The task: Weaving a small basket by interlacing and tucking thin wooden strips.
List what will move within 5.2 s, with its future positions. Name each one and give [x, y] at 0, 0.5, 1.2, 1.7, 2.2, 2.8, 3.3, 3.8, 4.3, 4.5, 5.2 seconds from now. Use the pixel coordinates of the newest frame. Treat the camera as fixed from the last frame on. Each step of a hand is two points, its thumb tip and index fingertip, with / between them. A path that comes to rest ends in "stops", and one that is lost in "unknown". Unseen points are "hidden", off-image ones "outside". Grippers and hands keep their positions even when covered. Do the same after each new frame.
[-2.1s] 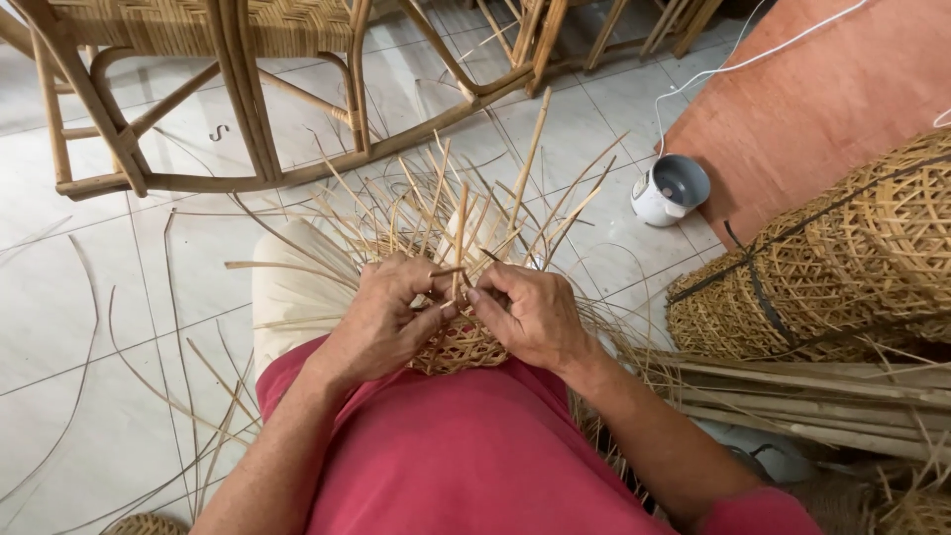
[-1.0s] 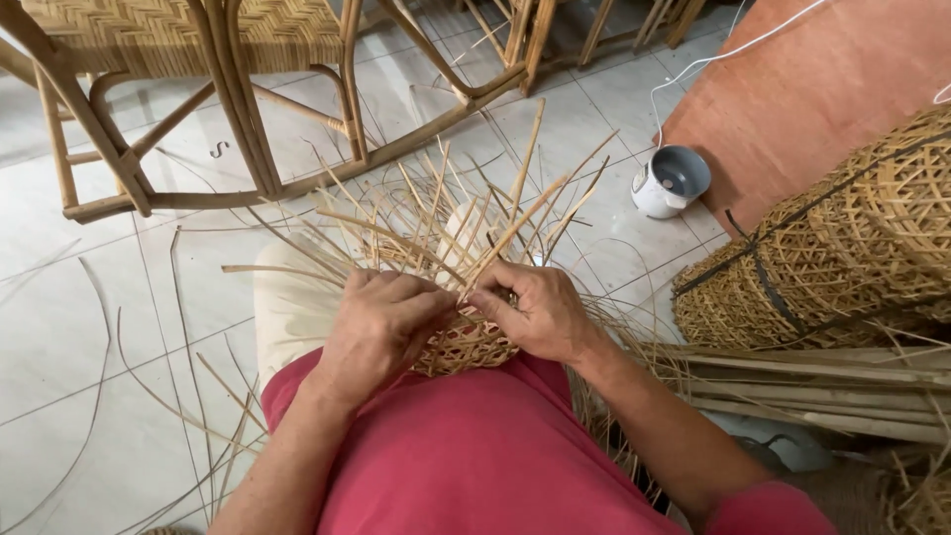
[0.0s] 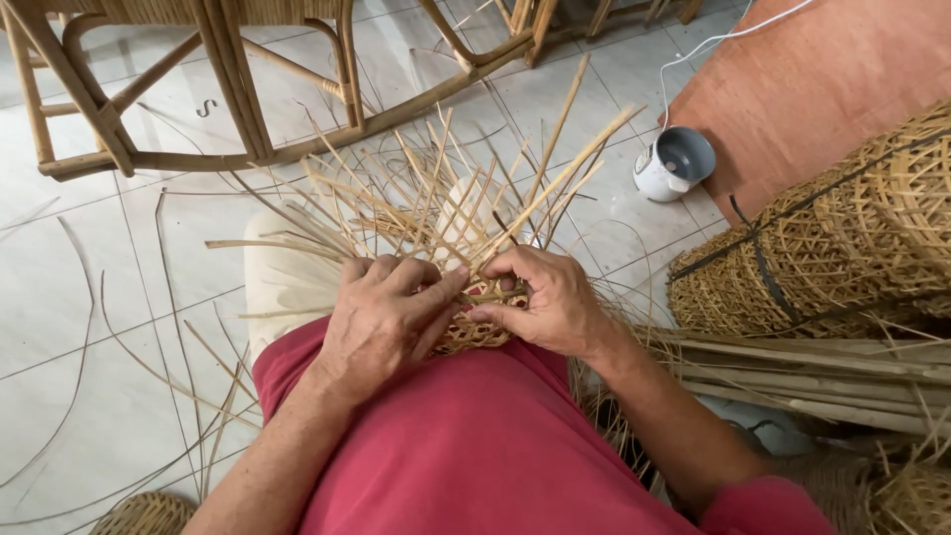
left hand: [455, 304]/[462, 281] [456, 301]/[465, 279] [461, 307]/[450, 295] [454, 286]/[439, 292] [408, 330]/[410, 308] [409, 284]/[415, 282] [367, 311]/[377, 327] [329, 315]/[334, 319] [386, 326]/[397, 311] [416, 377]/[427, 361] [444, 308]/[443, 289]
right hand: [471, 308]/[486, 276] [515, 283]/[500, 260] [492, 263]/[442, 250] [484, 275]/[461, 279] [474, 283]/[459, 287] [465, 294]/[450, 291] [469, 298]/[458, 298] [474, 297]/[450, 292] [479, 288]/[458, 295] [475, 290]/[463, 301] [477, 297]/[472, 298]

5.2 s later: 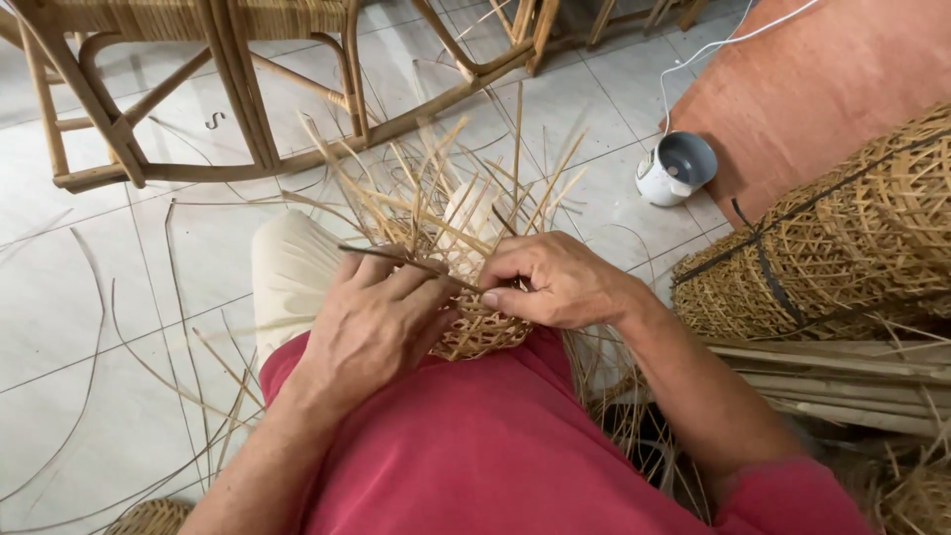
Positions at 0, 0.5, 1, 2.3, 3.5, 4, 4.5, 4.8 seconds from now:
left hand: [449, 308]/[448, 290] [449, 314]/[435, 306] [449, 280]/[456, 293] [452, 303]/[449, 290] [456, 310]/[458, 288] [456, 300]/[454, 285] [461, 300]/[456, 268] [449, 294]/[440, 269]
right hand: [481, 298]/[476, 298] [476, 311]/[487, 304] [472, 307]/[468, 292] [465, 286]/[470, 298] [475, 303]/[475, 287] [536, 263]/[527, 244] [495, 304]/[486, 275] [495, 302]/[468, 274]

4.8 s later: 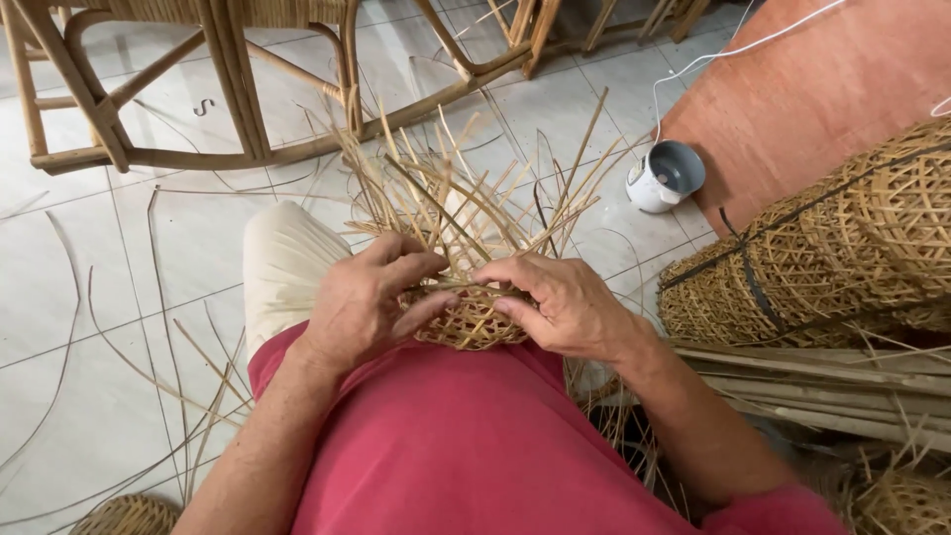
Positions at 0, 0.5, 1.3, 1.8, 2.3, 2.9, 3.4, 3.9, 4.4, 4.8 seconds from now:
left hand: [452, 291]/[443, 266] [464, 280]/[461, 280] [418, 356]/[410, 348] [458, 281]/[474, 273] [440, 271]/[426, 279] [460, 273]/[455, 267] [376, 379]/[369, 374] [382, 382]/[395, 359] [466, 301]/[455, 297] [475, 279]/[477, 271]
right hand: [497, 300]/[472, 272] [504, 296]/[478, 271] [506, 287]/[490, 290] [496, 289]/[480, 294] [491, 294]/[482, 299] [495, 290]/[488, 303] [491, 294]/[484, 298] [492, 299]/[483, 303] [491, 292]/[476, 296] [485, 282]/[479, 296]

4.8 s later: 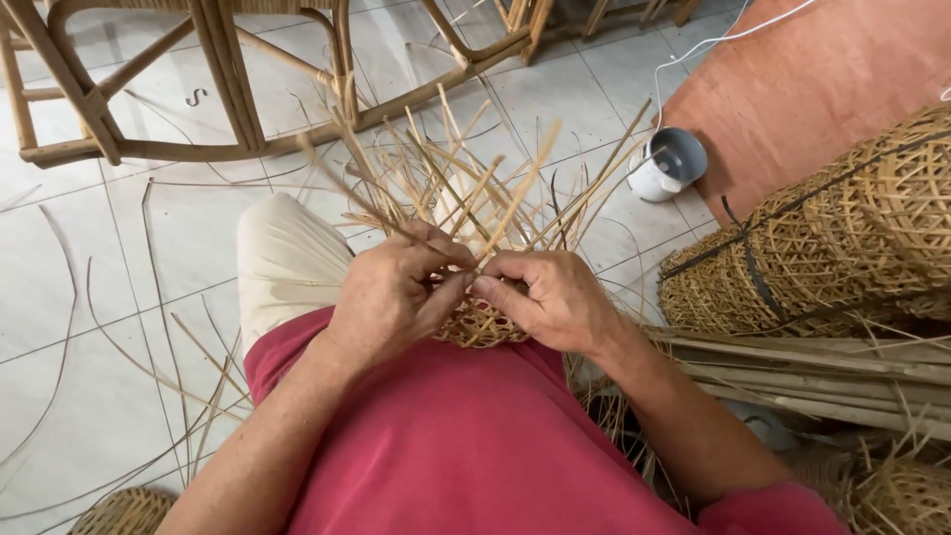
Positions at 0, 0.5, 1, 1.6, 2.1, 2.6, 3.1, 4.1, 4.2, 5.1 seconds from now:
small partly woven basket: [470, 291] [473, 292] [477, 293] [478, 295] [481, 298] [487, 294] [497, 290] [461, 291] [463, 293] [475, 285]
left hand: [471, 273]/[473, 265] [476, 291]/[468, 290] [462, 289]/[468, 280] [471, 291]/[472, 288] [483, 292]/[467, 311] [475, 278]/[461, 306] [478, 270]/[462, 301] [447, 286]/[455, 281] [444, 294]/[453, 281] [453, 297]/[454, 272]
right hand: [481, 276]/[475, 290] [488, 285]/[483, 300] [492, 278]/[481, 294] [499, 296]/[484, 305] [487, 306]/[485, 311] [495, 319]/[485, 287] [563, 302]/[556, 270] [483, 297]/[476, 268] [481, 295]/[475, 272] [536, 286]/[533, 246]

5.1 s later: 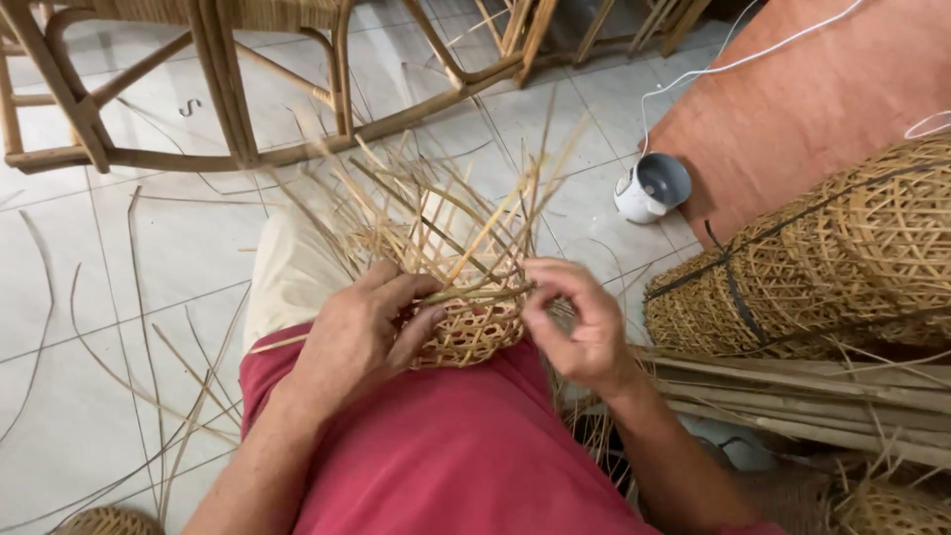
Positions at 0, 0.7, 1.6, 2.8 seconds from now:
small partly woven basket: [464, 302] [504, 273] [505, 286] [468, 306]
left hand: [441, 313]/[443, 289] [491, 378]/[511, 349] [438, 382]/[465, 378] [466, 314]/[469, 287]
right hand: [523, 304]/[521, 265] [615, 267]/[611, 269] [609, 274]/[601, 285] [496, 315]/[486, 291]

